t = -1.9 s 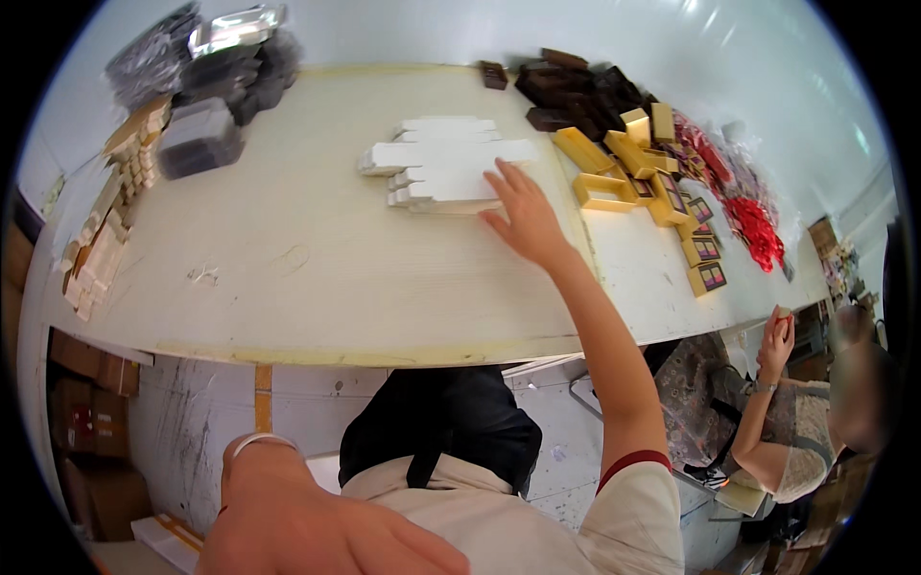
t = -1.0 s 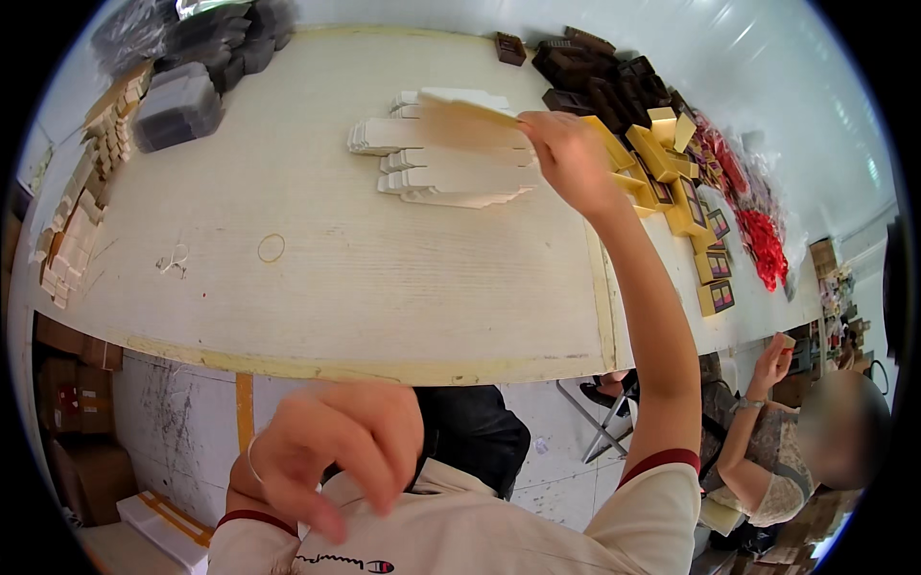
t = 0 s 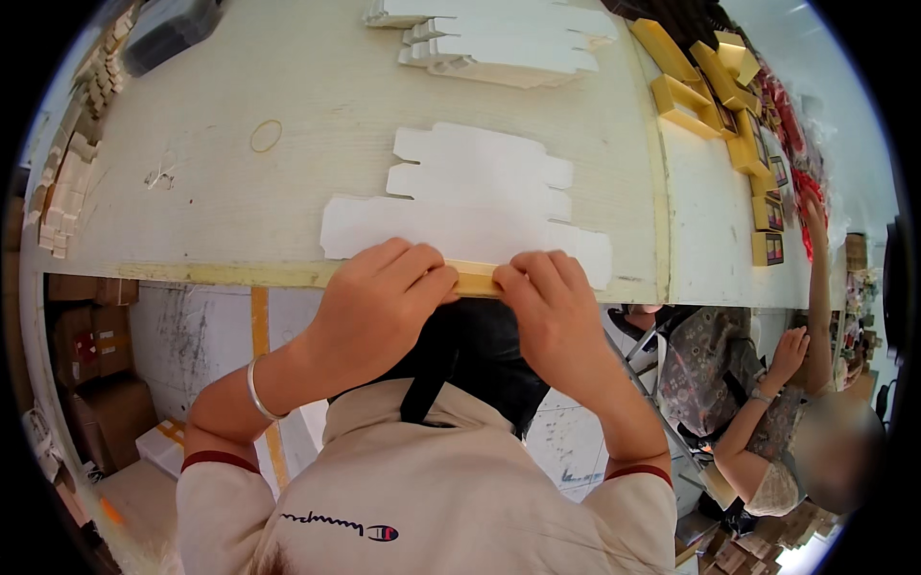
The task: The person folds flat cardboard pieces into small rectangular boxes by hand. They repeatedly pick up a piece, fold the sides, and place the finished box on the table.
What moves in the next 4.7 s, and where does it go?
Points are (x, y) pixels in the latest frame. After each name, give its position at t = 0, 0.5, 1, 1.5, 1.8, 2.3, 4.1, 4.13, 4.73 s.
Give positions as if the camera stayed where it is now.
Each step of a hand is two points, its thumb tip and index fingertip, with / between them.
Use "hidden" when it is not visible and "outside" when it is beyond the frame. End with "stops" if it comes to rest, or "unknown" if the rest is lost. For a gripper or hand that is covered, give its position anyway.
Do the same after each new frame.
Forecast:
white and gold cardboard box blank: (468, 213) (485, 237) (461, 265) (452, 250) (459, 235) (471, 233) (482, 222) (481, 223) (488, 205)
left hand: (439, 293)/(441, 278) (426, 253)/(427, 241) (450, 213)/(474, 209) (462, 212)/(479, 213) (457, 239)/(465, 219) (448, 278)/(434, 255) (487, 299)/(484, 288) (485, 298)/(482, 286) (468, 310)/(463, 293)
right hand: (509, 297)/(501, 275) (453, 311)/(445, 244) (496, 321)/(498, 308) (485, 298)/(479, 278) (495, 261)/(490, 255) (510, 241)/(527, 217) (525, 330)/(503, 292) (525, 328)/(501, 289) (493, 312)/(497, 290)

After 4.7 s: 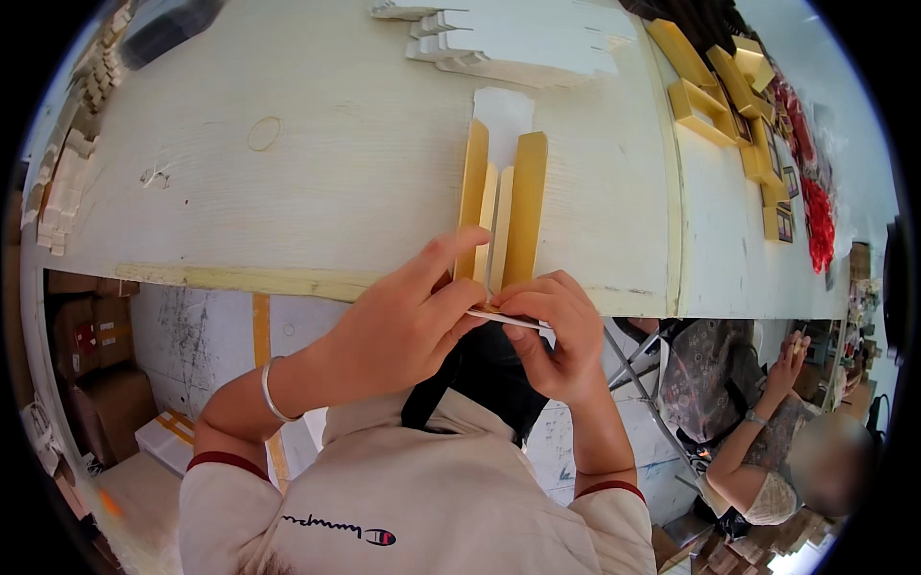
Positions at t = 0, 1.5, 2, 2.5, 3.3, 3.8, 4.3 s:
white and gold cardboard box blank: (499, 216) (485, 217) (479, 212) (504, 221) (460, 187) (443, 207) (449, 201)
left hand: (475, 320)/(470, 304) (470, 322)/(472, 313) (470, 326)/(474, 321) (462, 316)/(470, 308) (435, 268)/(435, 262) (394, 275)/(413, 266) (424, 278)/(421, 269)
right hand: (499, 323)/(505, 302) (500, 329)/(495, 311) (496, 317)/(478, 305) (513, 331)/(506, 316) (550, 266)/(506, 237) (496, 298)/(489, 263) (488, 278)/(500, 270)

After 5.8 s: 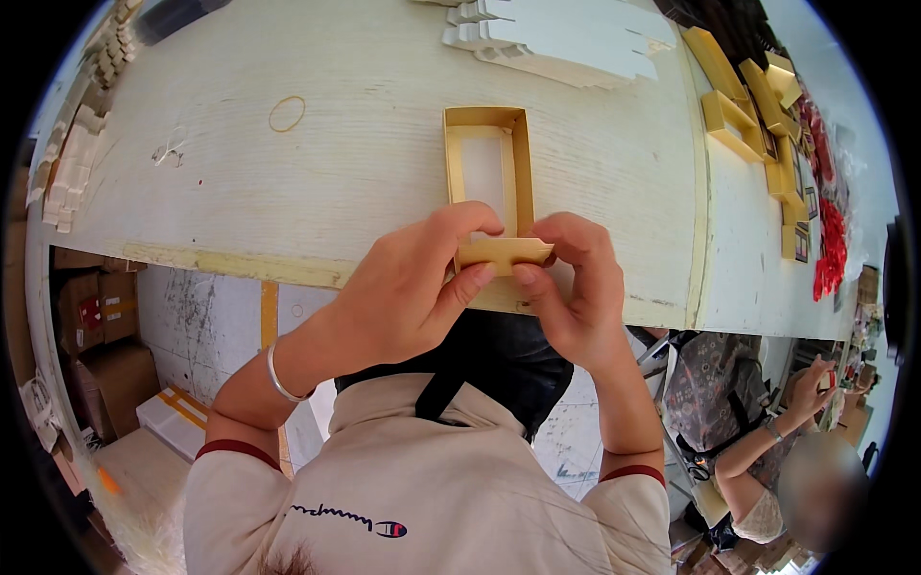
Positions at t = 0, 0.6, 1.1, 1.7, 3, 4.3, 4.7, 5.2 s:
white and gold cardboard box blank: (489, 190) (498, 188) (491, 184) (473, 205) (760, 60) stops
white and gold cardboard box blank: (554, 29) (554, 29) (554, 29) (554, 29) (560, 10) (542, 174) (498, 225) (496, 217)
left hand: (479, 267)/(487, 230) (465, 281)/(478, 268) (464, 279)/(462, 278) (474, 137)/(481, 130) (519, 55)/(535, 28) (497, 304)/(509, 288) (461, 284)/(466, 261) (472, 294)/(465, 276)
right hand: (510, 270)/(526, 229) (510, 288)/(505, 266) (529, 288)/(508, 272) (536, 298)/(513, 285) (601, 86)/(611, 41) (614, 314)/(605, 304) (528, 305)/(538, 286) (527, 296)/(525, 286)

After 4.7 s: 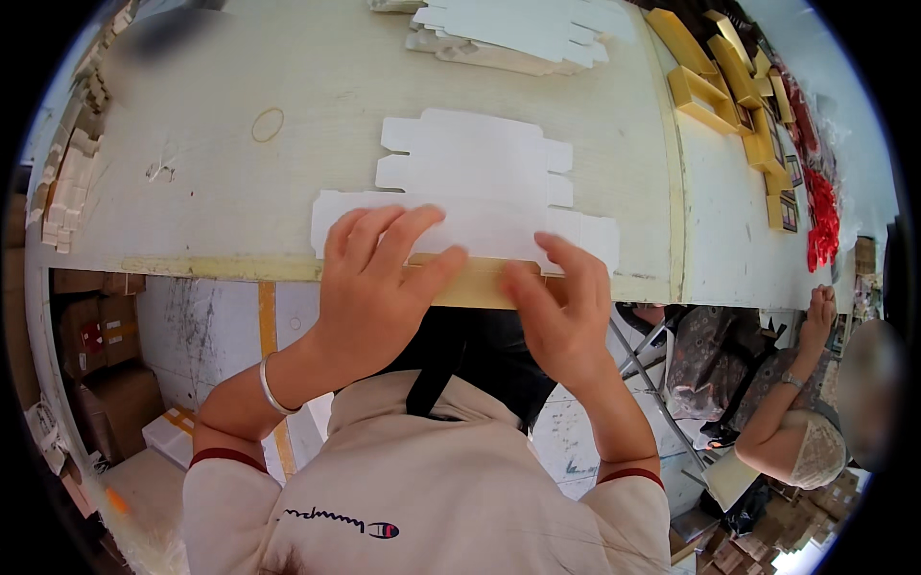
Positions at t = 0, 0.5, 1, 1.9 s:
white and gold cardboard box blank: (468, 208) (465, 200) (457, 244) (460, 230)
left hand: (440, 270)/(442, 247) (452, 280)/(445, 264) (410, 240)/(425, 216) (458, 204)/(473, 205)
right hand: (508, 287)/(516, 266) (507, 278)/(503, 268) (489, 330)/(492, 279) (475, 302)/(474, 279)

